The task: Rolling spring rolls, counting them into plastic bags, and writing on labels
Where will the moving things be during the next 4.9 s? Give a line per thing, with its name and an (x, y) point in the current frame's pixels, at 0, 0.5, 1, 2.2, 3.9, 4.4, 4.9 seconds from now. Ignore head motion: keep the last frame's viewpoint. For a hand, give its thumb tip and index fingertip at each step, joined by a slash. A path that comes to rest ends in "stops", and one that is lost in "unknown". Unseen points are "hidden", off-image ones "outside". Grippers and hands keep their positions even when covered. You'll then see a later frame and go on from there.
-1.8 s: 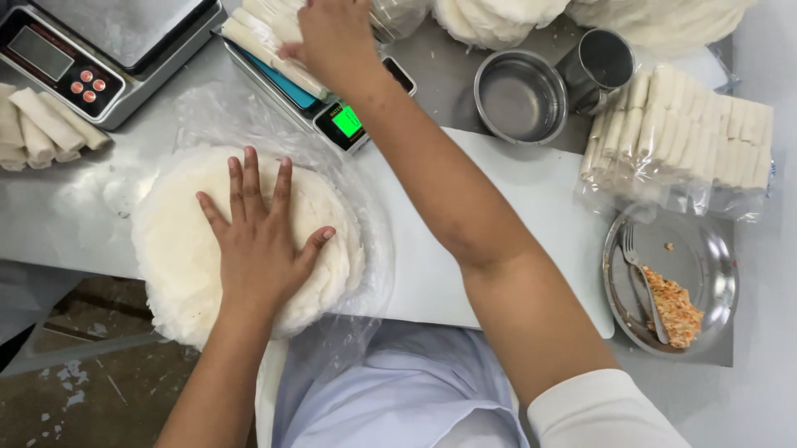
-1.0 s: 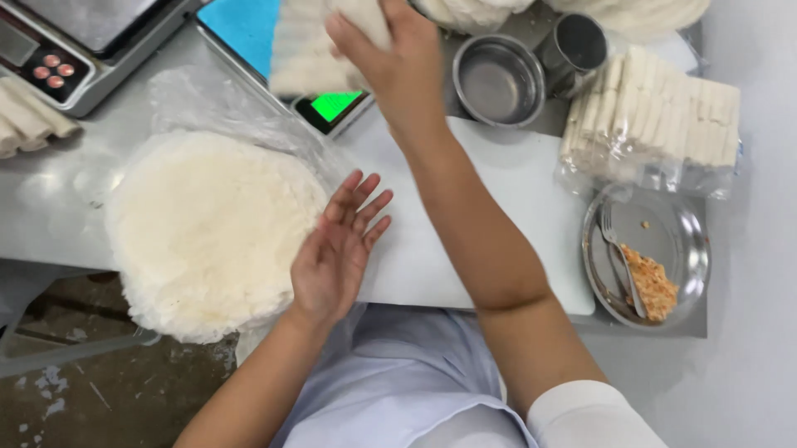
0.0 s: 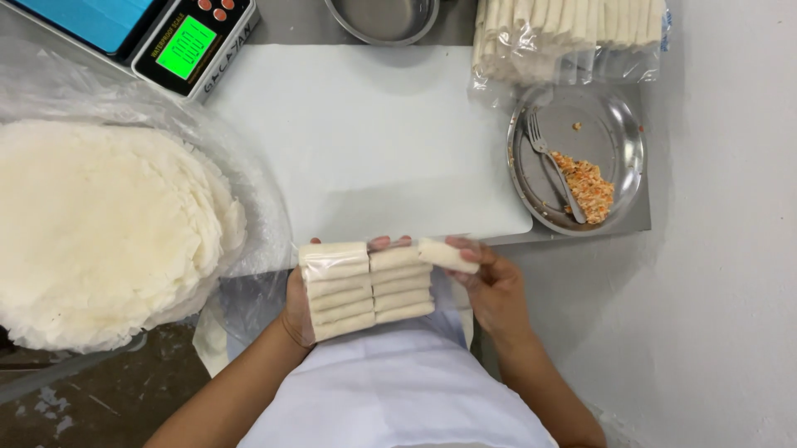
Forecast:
clear bag of spring rolls: (369, 287) (374, 300) (369, 288) outside stops
single spring roll: (448, 256) (448, 274) (403, 255) hidden hidden hidden hidden
metal fork: (553, 165) (553, 165) (553, 165) (541, 173) (415, 103) (414, 100) (410, 99)
left hand: (312, 228)/(392, 231) (344, 219)/(414, 252) (342, 211)/(405, 248) (495, 180)/(485, 184) unknown
right hand: (450, 277)/(455, 251) (466, 287)/(474, 267) (469, 284)/(434, 250) (644, 54)/(640, 69) (428, 128)/(435, 140) stops

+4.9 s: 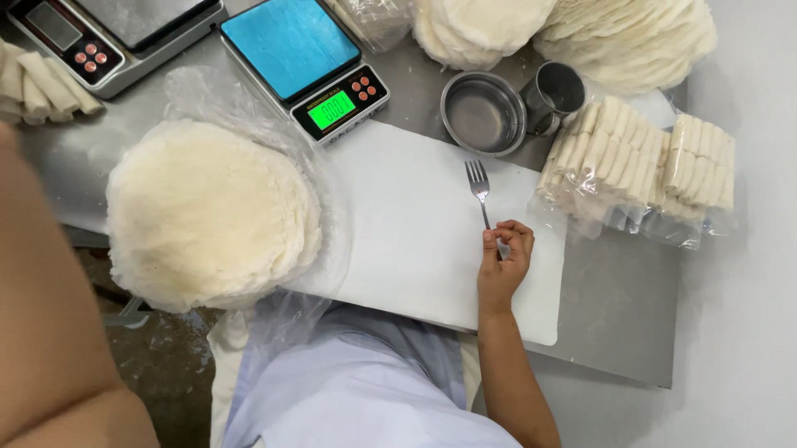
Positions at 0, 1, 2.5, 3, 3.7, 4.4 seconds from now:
metal fork: (483, 208) (491, 214) (498, 218) (507, 207) (540, 217) (633, 288)
left hand: outside (340, 202)/(319, 154) (421, 283)/(429, 251) (410, 292)/(402, 300) (410, 276)/(412, 286) (395, 276)/(404, 247)
right hand: (487, 229)/(488, 241) (492, 235)/(494, 246) (496, 239)/(499, 246) (501, 233)/(502, 238) (506, 242)/(504, 245) (569, 300)/(565, 305)

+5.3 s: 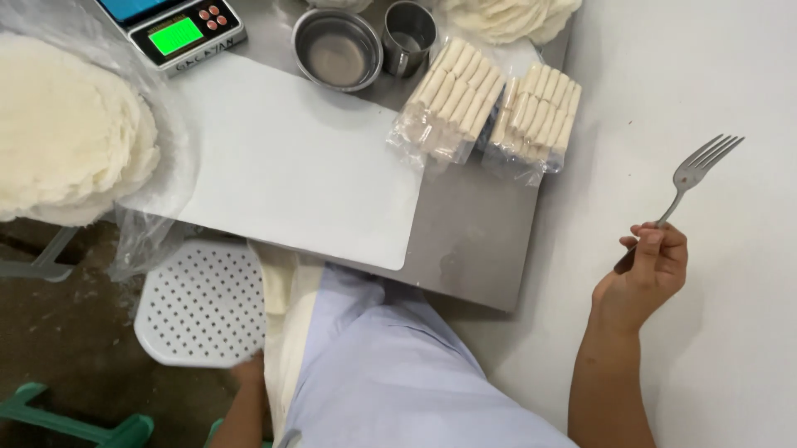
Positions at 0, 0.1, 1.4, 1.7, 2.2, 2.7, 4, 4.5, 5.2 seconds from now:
round steel plate: hidden hidden hidden hidden hidden outside (475, 235) stops
metal fork: (679, 199) (680, 195) (390, 164) (378, 156) (357, 151) (371, 164) (473, 251) stops
white perforated plastic stool: (205, 302) (202, 282) (246, 229) (246, 229) (246, 229) (246, 229) hidden hidden hidden
left hand: (253, 328)/(227, 314) (251, 316)/(222, 301) (234, 316)/(227, 293) (188, 264)/(196, 248) outside outside (330, 238)/(325, 235) (189, 186)/(190, 185) (150, 181)/(166, 182)
right hand: (658, 229)/(649, 237) (657, 224)/(649, 232) (412, 186)/(403, 196) (390, 184)/(385, 188) (353, 181)/(353, 189) (369, 195)/(368, 204) (476, 278)/(483, 278) (213, 246)/(211, 242) (192, 232)/(209, 237)

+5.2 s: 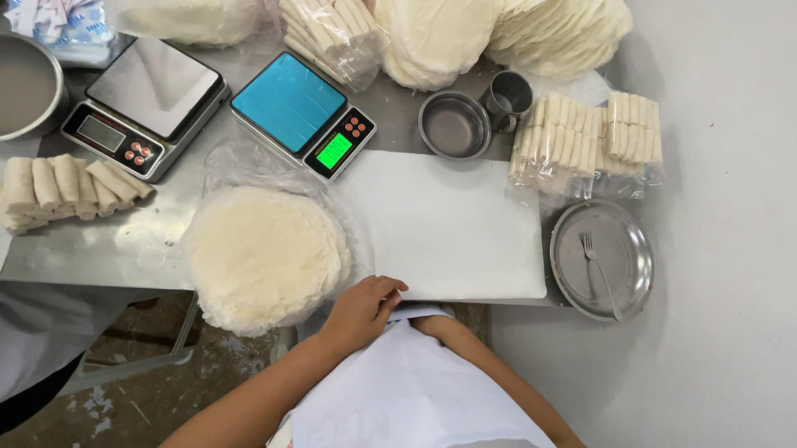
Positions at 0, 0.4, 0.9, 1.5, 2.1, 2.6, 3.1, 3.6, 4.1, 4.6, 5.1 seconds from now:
slim pen: hidden hidden (466, 278) (457, 248) (459, 254) (462, 258) (463, 256) (458, 245) (494, 238) (494, 247) (483, 241)
bunch of red-printed paper labels: hidden hidden hidden (73, 8) (73, 13) outside (57, 16) outside (470, 252) (507, 281) (507, 263)
left hand: (397, 299)/(403, 295) (377, 272)/(384, 264) (193, 130)/(189, 125) (63, 41)/(39, 22) (72, 27)/(44, 6) (45, 7)/(37, 9) (69, 12)/(37, 9) (214, 33)/(209, 29) (470, 259)/(463, 252) (440, 266)/(447, 262) (432, 272)/(427, 270)
right hand: (402, 323)/(401, 321) (410, 330)/(412, 333) (452, 285)/(460, 284) (459, 248)/(461, 244) (465, 256)/(464, 253) (466, 260)/(466, 259) (468, 258)/(467, 257) (458, 246)/(461, 244) (468, 241)/(470, 240) (475, 245)/(481, 250) (464, 253)/(478, 234)

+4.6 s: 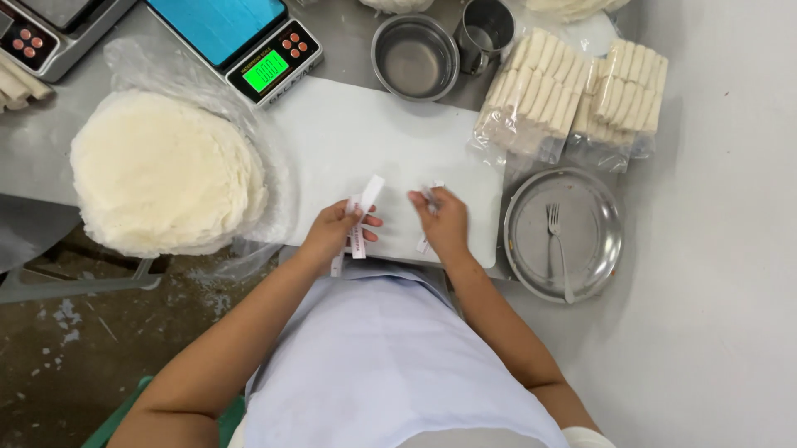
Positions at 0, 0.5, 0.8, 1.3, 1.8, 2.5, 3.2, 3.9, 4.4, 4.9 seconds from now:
slim pen: (431, 199) (424, 192) (393, 200) (377, 240) (382, 196) (405, 179) (343, 244) (396, 219) (362, 218) (453, 213)
bunch of red-printed paper labels: (426, 236) (426, 216) (426, 203) (426, 203) (426, 203) (426, 203) (426, 203) (426, 203) (426, 203) (439, 209)
white paper label strip: hidden (372, 205) (372, 205) (372, 205) (372, 205) (372, 205) (372, 205) (390, 201) (360, 210) (366, 203)
white paper label strip: hidden hidden (363, 215) (360, 196) (354, 201) (354, 201) (354, 201) (354, 201) (346, 193) (349, 196)
white paper label strip: hidden hidden hidden (331, 216) (345, 208) (353, 196) (341, 200) (350, 204) (337, 191) (336, 196)
white paper label strip: hidden hidden hidden hidden hidden hidden (292, 187) (322, 196) stops
left hand: (361, 211)/(373, 209) (355, 218)/(352, 215) (369, 217)/(366, 213) (339, 207)/(335, 193) (323, 186)/(337, 183) (332, 218)/(329, 207) (295, 182)/(302, 177) (328, 234)/(330, 218) (334, 237)/(341, 217) (360, 247)/(372, 219)
right hand: (407, 194)/(418, 201) (400, 203)/(420, 184) (374, 204)/(380, 207) (361, 239)/(368, 209) (359, 183)/(359, 182) (376, 179)/(381, 177) (349, 219)/(347, 220) (393, 221)/(396, 211) (375, 223)/(369, 205) (435, 220)/(457, 216)

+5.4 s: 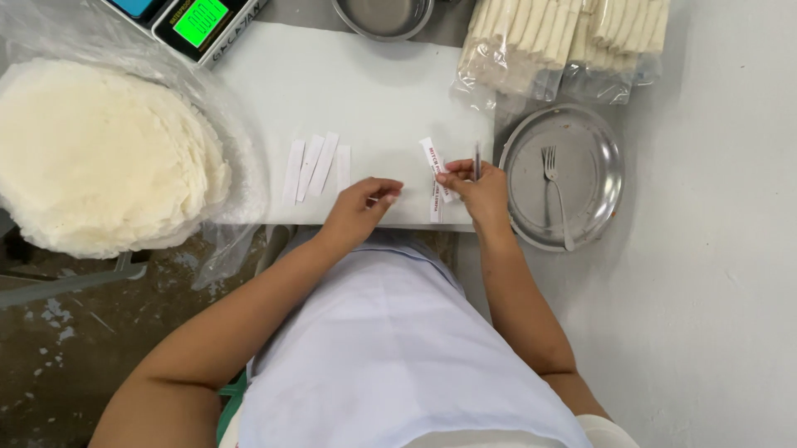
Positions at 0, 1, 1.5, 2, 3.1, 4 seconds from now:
slim pen: (477, 163) (450, 168) (458, 164) (444, 169) (368, 190) (374, 186)
bunch of red-printed paper labels: (436, 174) (411, 187) (418, 184) (413, 175) (405, 160) hidden
left hand: (393, 197)/(402, 185) (392, 203)/(400, 206) (369, 200)/(381, 189) (394, 183)/(385, 177) (316, 206)/(308, 174) (354, 217)/(359, 192)
right hand: (434, 179)/(448, 168) (412, 184)/(417, 186) (415, 187)/(426, 170) (409, 179)/(421, 177) (362, 199)/(368, 178) (385, 188)/(379, 177)

